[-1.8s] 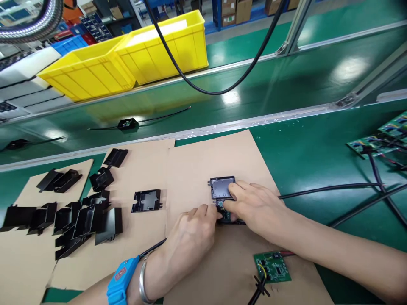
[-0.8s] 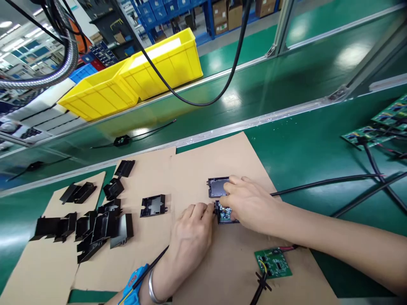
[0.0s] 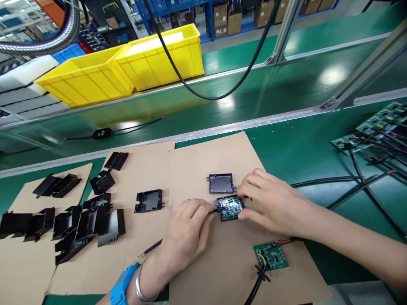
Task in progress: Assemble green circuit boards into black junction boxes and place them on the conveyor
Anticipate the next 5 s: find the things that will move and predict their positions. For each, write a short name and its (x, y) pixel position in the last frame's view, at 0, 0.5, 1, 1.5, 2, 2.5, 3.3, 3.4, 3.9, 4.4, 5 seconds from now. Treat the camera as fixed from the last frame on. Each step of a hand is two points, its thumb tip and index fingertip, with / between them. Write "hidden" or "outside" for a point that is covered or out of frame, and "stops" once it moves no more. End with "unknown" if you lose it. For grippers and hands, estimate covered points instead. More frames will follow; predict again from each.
left hand: (209, 217)/(217, 209) (226, 220)/(239, 213) (221, 220)/(236, 217) (223, 225)/(235, 214) (221, 226)/(234, 215) (231, 228)/(239, 210) (231, 232)/(238, 215) (233, 231)/(240, 214) (235, 231)/(239, 211) (235, 230)/(240, 216) (239, 230)/(242, 218)
right hand: (238, 212)/(239, 199) (246, 216)/(237, 198) (252, 199)/(244, 209) (252, 204)/(250, 214) (250, 202)/(245, 207) (251, 210)/(244, 207) (254, 212)/(244, 206) (254, 214)/(243, 207) (252, 211)/(246, 212) (257, 215)/(246, 212) (254, 213)/(246, 214)

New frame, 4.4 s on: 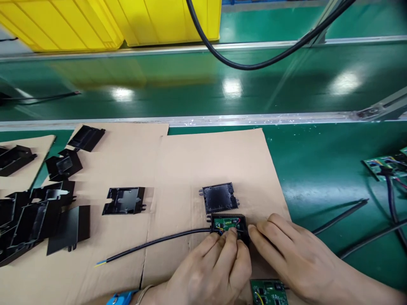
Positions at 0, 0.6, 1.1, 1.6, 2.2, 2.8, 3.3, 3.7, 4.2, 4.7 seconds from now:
black junction box with circuit board and cables: (229, 227) (225, 228) (226, 227) (239, 249) (249, 269) (237, 254) (240, 265) (241, 254) (240, 263) (250, 289)
left hand: (235, 267)/(242, 243) (239, 265)/(243, 245) (236, 261)/(243, 233) (217, 256)/(239, 229) (214, 254)/(240, 232) (189, 238)/(195, 233) (189, 239)/(195, 235) (175, 237)/(180, 241) (182, 242)/(189, 249) (178, 253)/(184, 257)
right hand: (268, 251)/(250, 236) (266, 250)/(250, 242) (256, 244)/(253, 248) (263, 234)/(250, 229) (259, 235)/(253, 231) (243, 232)/(238, 216) (253, 229)/(250, 214) (319, 202)/(318, 205) (239, 264)/(231, 241) (267, 250)/(253, 232)

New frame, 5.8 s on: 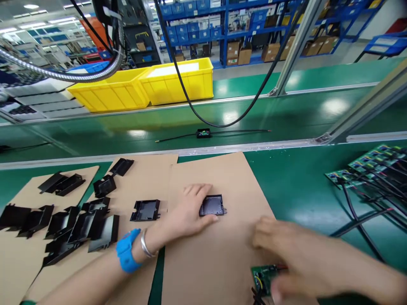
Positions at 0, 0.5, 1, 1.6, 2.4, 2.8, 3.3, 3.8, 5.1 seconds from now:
black junction box: (211, 205) (223, 235) (225, 243) (222, 234) (219, 231) (221, 232) (221, 233) (227, 232) (228, 227)
green circuit board with cables: (267, 279) (241, 245) (224, 237) (220, 232) (218, 230) (220, 231) (219, 235) (227, 229) (228, 224)
left hand: (216, 213)/(213, 186) (235, 262)/(234, 248) (221, 234)/(208, 247) (211, 250)/(211, 219) (202, 232)/(207, 239) (199, 238)/(208, 230) (200, 232)/(208, 232) (219, 256)/(232, 244) (213, 246)/(230, 244)
right hand: (270, 260)/(259, 246) (250, 249)/(250, 245) (240, 229)/(234, 223) (231, 227)/(225, 231) (226, 229)/(226, 234) (226, 228)/(225, 234) (210, 226)/(212, 220) (236, 253)/(231, 225) (252, 228)/(244, 238)

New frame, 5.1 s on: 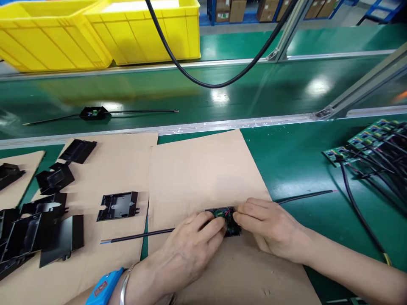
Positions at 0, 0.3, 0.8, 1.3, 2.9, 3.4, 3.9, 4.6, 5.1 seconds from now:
black junction box: (223, 222) (223, 221) (225, 222) (233, 222) (207, 70) stops
green circuit board with cables: (223, 219) (222, 218) (224, 216) (236, 222) (208, 67) stops
black junction box: (119, 206) (119, 206) (119, 206) (119, 206) (106, 222) hidden hidden (187, 223) (187, 223)
left hand: (205, 240)/(224, 234) (204, 242)/(224, 233) (214, 241)/(231, 220) (209, 245)/(232, 216) (120, 226)/(124, 197) unknown
right hand: (250, 219)/(239, 229) (253, 216)/(245, 226) (247, 222)/(244, 225) (248, 219)/(238, 219) (258, 182)/(249, 174) outside outside unknown

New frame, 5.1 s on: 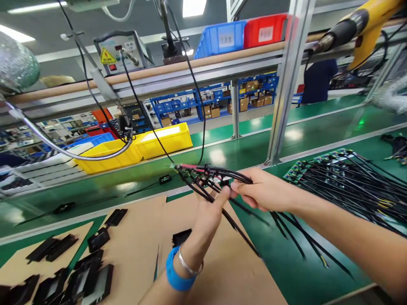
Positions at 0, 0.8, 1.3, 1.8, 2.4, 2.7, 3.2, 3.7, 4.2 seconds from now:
black junction box: (182, 239) (182, 239) (182, 239) (182, 239) (184, 246) (195, 233) (198, 231) (205, 235) (203, 233)
green circuit board with cables: (184, 167) (218, 218) (219, 226) (228, 234) (215, 242) (207, 231) (207, 234) (208, 237) (206, 238)
green circuit board with cables: hidden (219, 236) (218, 241) (227, 259) (215, 267) stops
green circuit board with cables: hidden (225, 254) (227, 254) (238, 272) (220, 282) stops
green circuit board with cables: hidden (231, 275) (234, 276) (227, 289) outside stops
left hand: (227, 193)/(214, 178) (228, 257)/(225, 266) (228, 260)/(226, 265) unknown
right hand: (233, 185)/(240, 196) (221, 224)/(222, 225) (227, 257)/(219, 240) (227, 256)/(238, 256) (216, 238)/(224, 243) (212, 229)/(219, 232) (209, 227)/(201, 226) (213, 234)/(211, 234) (211, 232)/(208, 235)

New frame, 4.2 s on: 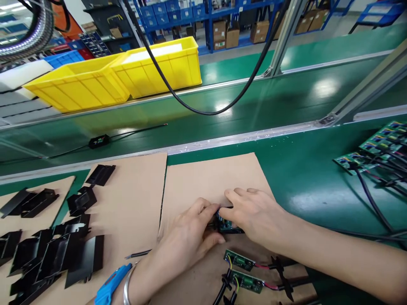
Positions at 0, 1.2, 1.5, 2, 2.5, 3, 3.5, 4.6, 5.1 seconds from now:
black junction box: (228, 223) (223, 228) (235, 226) (234, 225) (232, 223) (225, 222) (233, 223) (210, 126) (177, 130)
green circuit board with cables: (227, 222) (237, 230) (239, 233) (239, 228) (235, 222) (223, 221) (235, 221) (210, 125) (176, 129)
left hand: (218, 235)/(221, 211) (205, 229)/(208, 230) (215, 232)/(221, 217) (216, 230)/(223, 219) (226, 235)/(243, 227) (226, 236)/(240, 229) (218, 236)/(242, 219) (180, 136)/(180, 132) (93, 282)/(78, 241)
right hand: (235, 215)/(229, 218) (225, 237)/(231, 239) (233, 225)/(229, 220) (230, 223)/(226, 217) (264, 216)/(261, 221) (259, 215)/(252, 221) (252, 218)/(249, 218) (248, 116)/(245, 113) unknown

